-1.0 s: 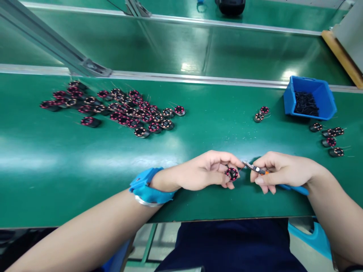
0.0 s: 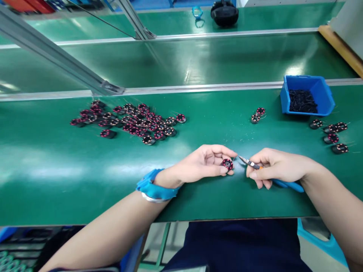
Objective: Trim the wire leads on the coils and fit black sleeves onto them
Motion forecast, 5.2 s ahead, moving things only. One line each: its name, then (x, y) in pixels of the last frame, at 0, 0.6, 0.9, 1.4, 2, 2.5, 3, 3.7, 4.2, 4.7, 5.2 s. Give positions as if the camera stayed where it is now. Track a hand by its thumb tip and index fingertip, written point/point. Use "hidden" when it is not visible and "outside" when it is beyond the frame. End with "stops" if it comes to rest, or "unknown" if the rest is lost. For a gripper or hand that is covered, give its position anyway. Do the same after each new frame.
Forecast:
blue-handled cutting pliers: (260, 168) (260, 169) (260, 170) (262, 165) (262, 157) (268, 145) (259, 148) (257, 151) (256, 147) (265, 171) (262, 181)
wire-wound ring coil: (255, 119) (255, 119) (255, 119) (255, 119) (255, 119) (238, 146) (240, 159) (242, 163) (237, 154) (224, 172) (223, 178)
left hand: (230, 174)/(238, 158) (229, 181)/(239, 163) (229, 181)/(238, 163) (228, 177)/(236, 164) (251, 135)/(244, 112) (246, 150)/(238, 142) (250, 155)/(240, 154) (225, 127)/(220, 134) (249, 163)/(245, 149) (231, 183)/(238, 171) (232, 191)/(239, 176)
right hand: (248, 180)/(256, 184) (251, 183)/(255, 186) (249, 182)/(255, 187) (249, 174)/(255, 179) (250, 154)/(252, 157) (248, 144)/(249, 142) (239, 158)/(242, 158) (240, 164)/(240, 163) (237, 156)/(238, 143) (252, 183)/(247, 181) (253, 197)/(246, 197)

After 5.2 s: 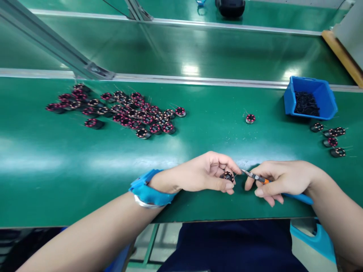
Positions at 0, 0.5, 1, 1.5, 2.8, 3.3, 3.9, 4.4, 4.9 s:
blue-handled cutting pliers: (265, 181) (266, 182) (266, 182) (264, 178) (265, 174) (263, 177) (263, 176) (289, 130) (275, 138)
wire-wound ring coil: (228, 178) (227, 179) (228, 179) (228, 176) (230, 178) (231, 181) (231, 181) (180, 134) (177, 130)
wire-wound ring coil: (250, 119) (250, 119) (250, 119) (250, 119) (250, 119) (250, 119) (250, 119) (250, 119) (251, 129)
left hand: (237, 192)/(244, 176) (237, 194)/(244, 179) (235, 195)/(244, 178) (241, 188)/(242, 172) (240, 193)/(243, 175) (239, 197)/(244, 179) (239, 198)/(246, 181) (194, 138)/(191, 121) (256, 134)/(254, 128)
right hand: (256, 198)/(248, 197) (257, 199)/(251, 201) (258, 196)/(254, 201) (251, 192)/(247, 191) (250, 182)/(248, 186) (257, 191)/(250, 194) (255, 188)/(250, 193) (282, 122)/(277, 117) (262, 131)/(260, 129)

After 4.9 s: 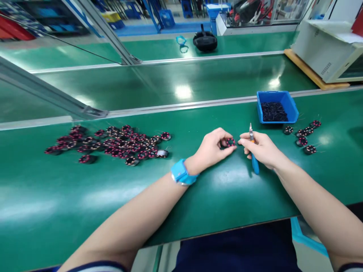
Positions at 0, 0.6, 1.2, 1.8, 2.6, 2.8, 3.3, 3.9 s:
blue-handled cutting pliers: (252, 146) (245, 156) (241, 160) (244, 156) (251, 149) (249, 150) (245, 172) (244, 179)
wire-wound ring coil: (230, 142) (232, 163) (229, 170) (231, 161) (212, 164) (213, 165) (209, 180) (210, 184)
left hand: (235, 145)/(233, 140) (232, 166)/(226, 171) (227, 160)/(217, 169) (206, 149)/(197, 163) (221, 172)/(217, 162) (220, 175)/(217, 164) (213, 192)/(223, 175) (215, 195)/(228, 177)
right hand: (239, 142)/(239, 140) (233, 159)/(233, 159) (229, 169)/(232, 168) (228, 161)/(233, 159) (241, 144)/(243, 138) (236, 152)/(237, 141) (235, 181)/(234, 187) (235, 190)/(237, 196)

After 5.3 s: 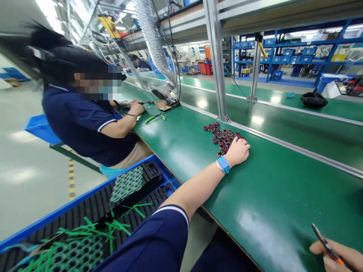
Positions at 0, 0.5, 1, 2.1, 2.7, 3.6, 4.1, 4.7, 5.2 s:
large bunch of ring coils: (226, 141) (226, 141) (229, 146) (236, 156) (236, 164) (239, 161) (246, 160) (286, 139) (282, 136)
left hand: (250, 152)/(250, 150) (224, 164)/(209, 134) (222, 163)/(211, 130) (225, 163)/(228, 139) (229, 167)/(234, 145) (236, 161)/(237, 148) (243, 158)/(244, 148) (281, 135)/(282, 126) (248, 132)/(246, 111)

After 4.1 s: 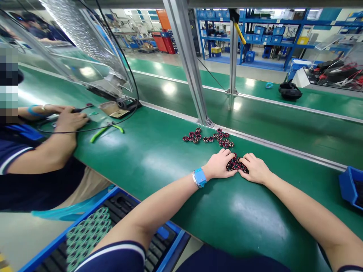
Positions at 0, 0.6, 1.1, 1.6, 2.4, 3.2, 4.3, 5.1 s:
large bunch of ring coils: (237, 164) (271, 132) (230, 121) stops
medium bunch of ring coils: (208, 138) (208, 138) (208, 138) (193, 140) (144, 131) (146, 126) stops
blue bin of black sleeves: (353, 187) (353, 187) (353, 187) (353, 187) (353, 187) (353, 187) (353, 187) (361, 188)
left hand: (237, 171)/(236, 158) (269, 137)/(268, 127) (239, 141)/(233, 117) (183, 145)/(167, 130) (162, 136)/(120, 140) (181, 120)/(177, 116) (245, 182)/(242, 162) (358, 218)/(359, 185)
right hand: (239, 170)/(239, 163) (270, 137)/(270, 132) (250, 149)/(253, 129) (203, 155)/(202, 130) (180, 150)/(184, 136) (190, 176)/(192, 163) (310, 246)/(322, 231) outside

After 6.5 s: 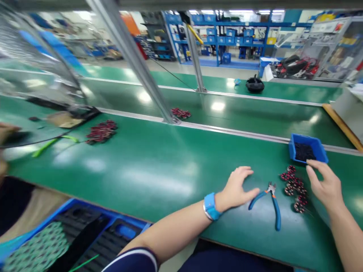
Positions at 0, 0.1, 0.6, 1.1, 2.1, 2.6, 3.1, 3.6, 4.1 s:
wire-wound ring coil: hidden hidden (266, 169) (266, 169) (266, 169) (259, 172) (255, 172) stops
small black sleeve: hidden hidden hidden (285, 164) (275, 168) (267, 172) (261, 175) stops
left hand: (259, 191)/(254, 173) (255, 175)/(255, 164) (280, 178)/(283, 168) (260, 175)/(273, 156) (254, 176)/(259, 156) (262, 180)/(261, 173) (261, 180)/(254, 176) stops
right hand: (307, 166)/(305, 160) (310, 154)/(306, 151) (297, 148)/(298, 149) (288, 163)/(285, 163) (276, 168)/(275, 168) (267, 171)/(268, 174) (263, 171)/(263, 174) stops

